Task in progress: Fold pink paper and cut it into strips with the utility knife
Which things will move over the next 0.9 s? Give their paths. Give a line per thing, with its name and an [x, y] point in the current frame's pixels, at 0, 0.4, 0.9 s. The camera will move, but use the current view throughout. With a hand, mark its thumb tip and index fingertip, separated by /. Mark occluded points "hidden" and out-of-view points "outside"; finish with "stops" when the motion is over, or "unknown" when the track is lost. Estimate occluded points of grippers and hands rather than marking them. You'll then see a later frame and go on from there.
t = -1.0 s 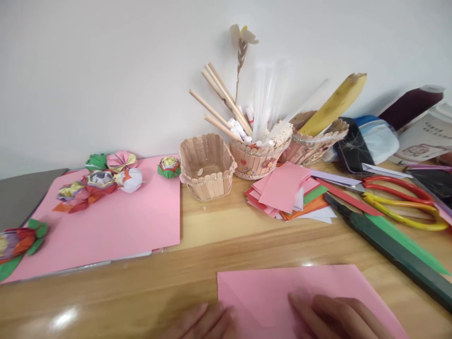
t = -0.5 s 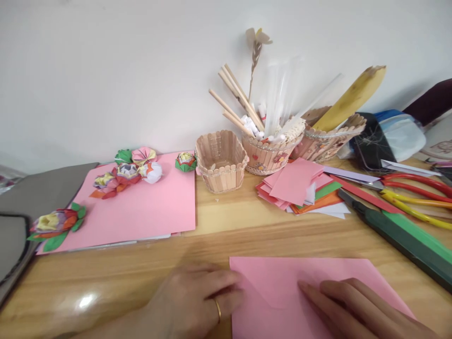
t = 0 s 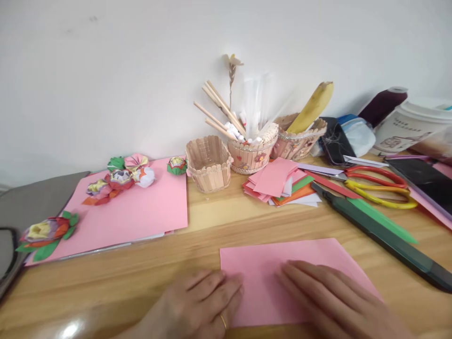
left hand: [230, 313]/[243, 294] [232, 306]/[244, 294] [248, 338]/[245, 295]
right hand: [313, 310]/[274, 281] [300, 323]/[279, 289] [325, 313]/[297, 304]

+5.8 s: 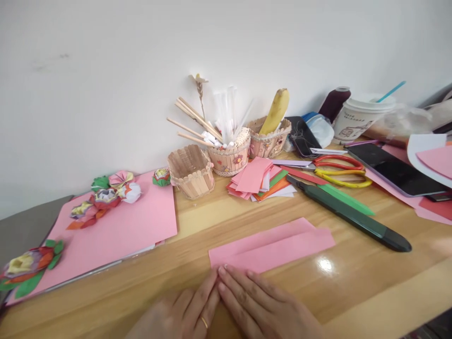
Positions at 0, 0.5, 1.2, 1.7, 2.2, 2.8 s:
pink paper sheet, folded: [268, 249] [266, 254] [270, 258] [261, 305] [277, 304] [232, 267]
small pink paper rectangle: hidden hidden hidden [235, 276] [233, 234] [279, 174]
left hand: [203, 303]/[217, 287] [193, 312]/[219, 286] [185, 318]/[221, 297] [220, 316]/[227, 297] [232, 335]/[230, 336] [214, 297]/[226, 285]
right hand: [239, 319]/[214, 289] [303, 331]/[286, 275] [341, 310]/[344, 258] [254, 271]/[247, 257] [251, 231]/[250, 218] [318, 179]/[311, 165]

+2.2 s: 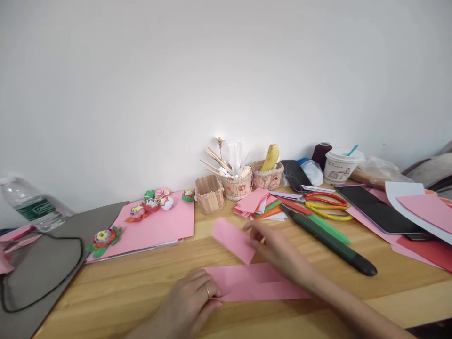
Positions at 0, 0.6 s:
pink paper sheet, folded: [254, 283] [228, 260]
small pink paper rectangle: [233, 240] [272, 201]
left hand: [221, 292]/[220, 299] [213, 275]/[222, 274]
right hand: [245, 237]/[246, 230] [298, 206]/[297, 197]

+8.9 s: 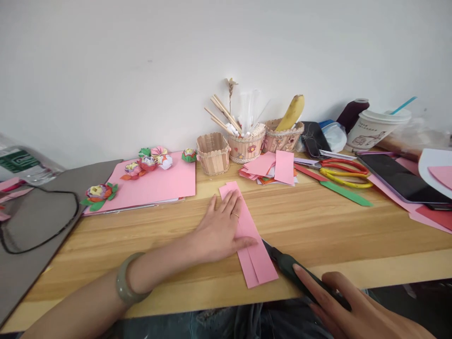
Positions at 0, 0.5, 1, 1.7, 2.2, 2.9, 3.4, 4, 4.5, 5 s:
pink paper sheet, folded: [249, 237] [249, 238] [249, 237] [249, 236] [250, 235] [250, 238] [239, 252] [241, 250] [244, 251] [245, 251]
dark green utility knife: hidden hidden [295, 266] [287, 252] [278, 232] [273, 209] [301, 252] [286, 241] [281, 234] [279, 229]

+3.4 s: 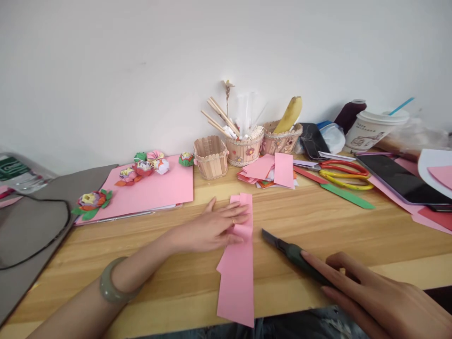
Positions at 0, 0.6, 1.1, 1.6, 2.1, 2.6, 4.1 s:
pink paper sheet, folded: [239, 261] [241, 259] [245, 259] [245, 259] [245, 260] [237, 262] [226, 253]
dark green utility knife: [304, 261] [288, 248] [282, 241] [280, 236] [273, 218] [307, 209] [340, 227]
left hand: [247, 241]/[253, 217] [233, 199]/[247, 207] [248, 224]/[248, 197] [249, 225]/[249, 198] [247, 224]/[243, 193] [249, 229]/[258, 209] [234, 212]/[245, 207]
right hand: [329, 283]/[301, 250] [294, 258]/[279, 234] [293, 251]/[275, 229] [296, 250]/[275, 224] [281, 228]/[270, 210] [335, 226]/[307, 207] [395, 139]/[405, 134]

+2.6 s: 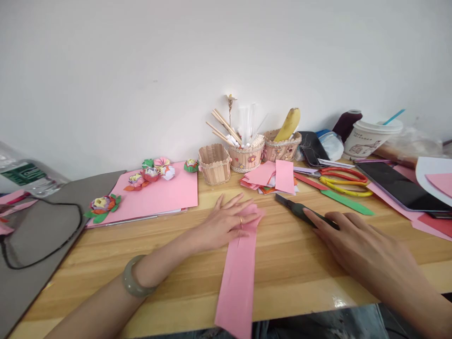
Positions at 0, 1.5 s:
pink paper sheet, folded: [239, 266] [229, 257]
dark green utility knife: [307, 215] [339, 232]
left hand: [252, 233]/[260, 214] [236, 218]/[247, 212]
right hand: [335, 232]/[307, 213] [390, 148]/[399, 143]

